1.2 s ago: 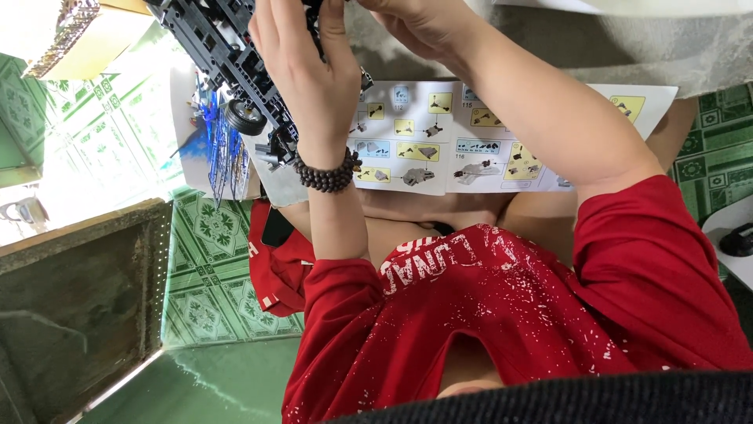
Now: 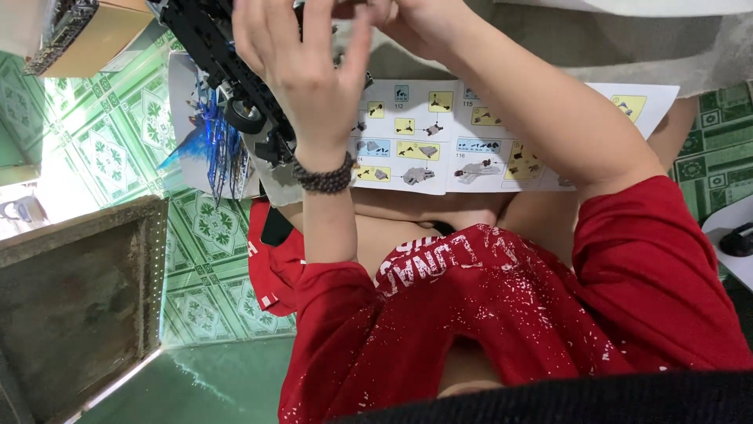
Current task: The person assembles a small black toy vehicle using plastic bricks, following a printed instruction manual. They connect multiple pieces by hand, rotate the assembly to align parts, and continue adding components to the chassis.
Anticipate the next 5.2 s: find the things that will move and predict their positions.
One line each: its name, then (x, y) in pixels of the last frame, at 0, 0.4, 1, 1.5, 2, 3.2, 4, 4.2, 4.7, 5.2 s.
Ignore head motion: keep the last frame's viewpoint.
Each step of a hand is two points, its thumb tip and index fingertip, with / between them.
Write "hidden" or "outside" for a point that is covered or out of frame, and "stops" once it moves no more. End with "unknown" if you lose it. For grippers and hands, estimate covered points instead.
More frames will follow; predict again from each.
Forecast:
gray plastic brick panel assembly: hidden hidden hidden hidden outside (323, 11) (328, 22) stops
left hand: (367, 8)/outside (302, 21)/(300, 7) (307, 32)/(307, 26) (307, 21)/(293, 8) (307, 15)/(297, 5) (325, 33)/(324, 34) (329, 40)/(330, 27) (331, 45)/(330, 28) (330, 38)/(336, 22) (330, 36)/(341, 43)
right hand: outside/(365, 20) (342, 13)/(328, 17) outside (351, 9)/outside (339, 22)/(335, 8) (339, 15)/(352, 13) (340, 15)/(329, 1) (334, 18)/(319, 2) (332, 10)/(354, 33) (328, 5)/(331, 25)

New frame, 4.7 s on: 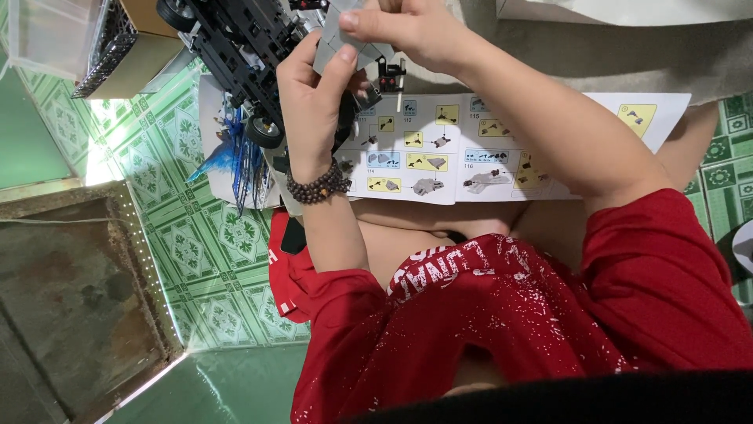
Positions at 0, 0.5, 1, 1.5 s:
gray plastic brick panel assembly: (351, 34) (351, 37) (355, 42) (362, 59)
left hand: (348, 53)/(354, 37) (348, 51)/(359, 57) (337, 40)/(354, 56) (340, 54)/(362, 57)
right hand: (350, 27)/(371, 46) (346, 23)/(350, 40) (349, 22)/(350, 41) (348, 29)/(368, 50)

